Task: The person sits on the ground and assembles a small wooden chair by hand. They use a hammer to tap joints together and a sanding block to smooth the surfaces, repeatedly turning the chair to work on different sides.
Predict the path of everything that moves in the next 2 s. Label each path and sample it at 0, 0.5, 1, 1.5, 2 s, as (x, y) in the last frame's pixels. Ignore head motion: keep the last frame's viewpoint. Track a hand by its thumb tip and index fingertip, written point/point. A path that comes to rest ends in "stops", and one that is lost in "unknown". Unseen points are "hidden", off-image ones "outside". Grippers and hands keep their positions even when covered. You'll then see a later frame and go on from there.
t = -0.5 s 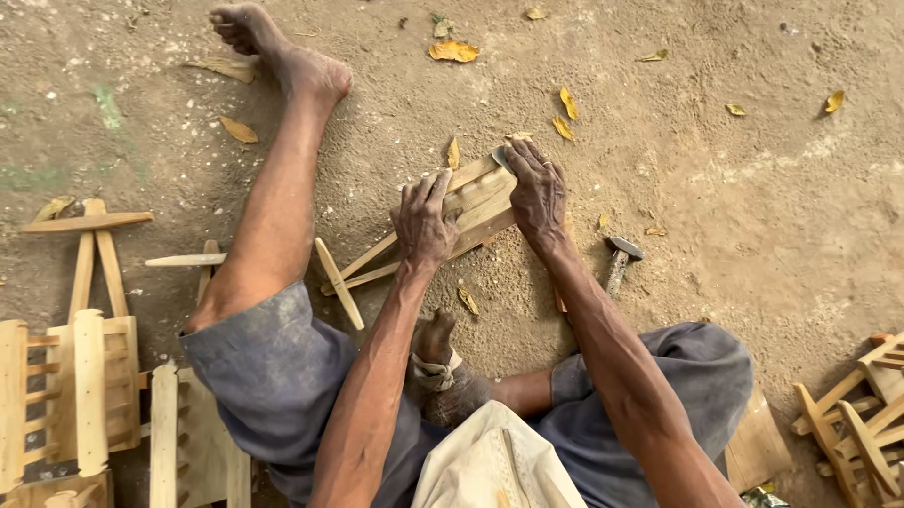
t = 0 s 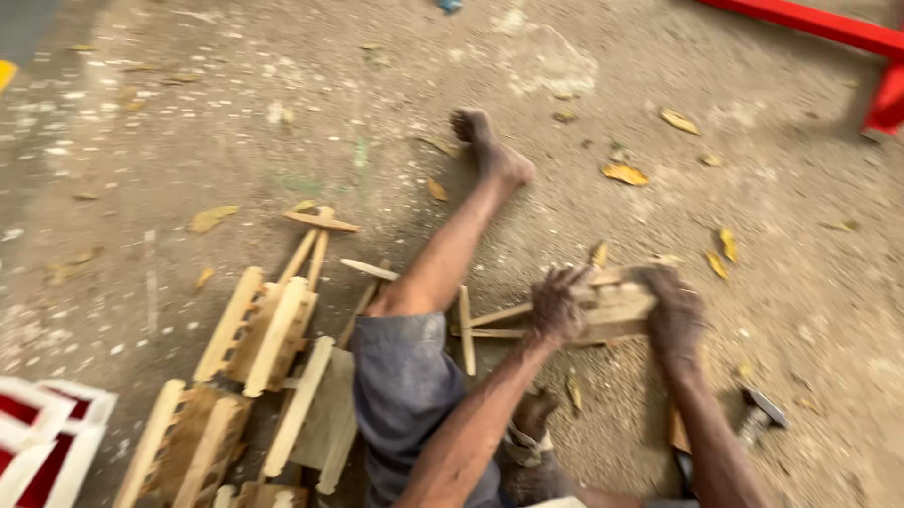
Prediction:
small gray sanding piece: (643, 275) (674, 284) (652, 288) (669, 316) (614, 369)
left hand: (614, 296)/(599, 267) (609, 286)/(599, 249) (597, 304)/(548, 267) (587, 278)/(563, 260) (576, 282)/(566, 254)
right hand: (654, 286)/(629, 275) (675, 272)/(665, 264) (664, 295)/(654, 274) (676, 331)/(671, 311) (618, 389)/(620, 367)

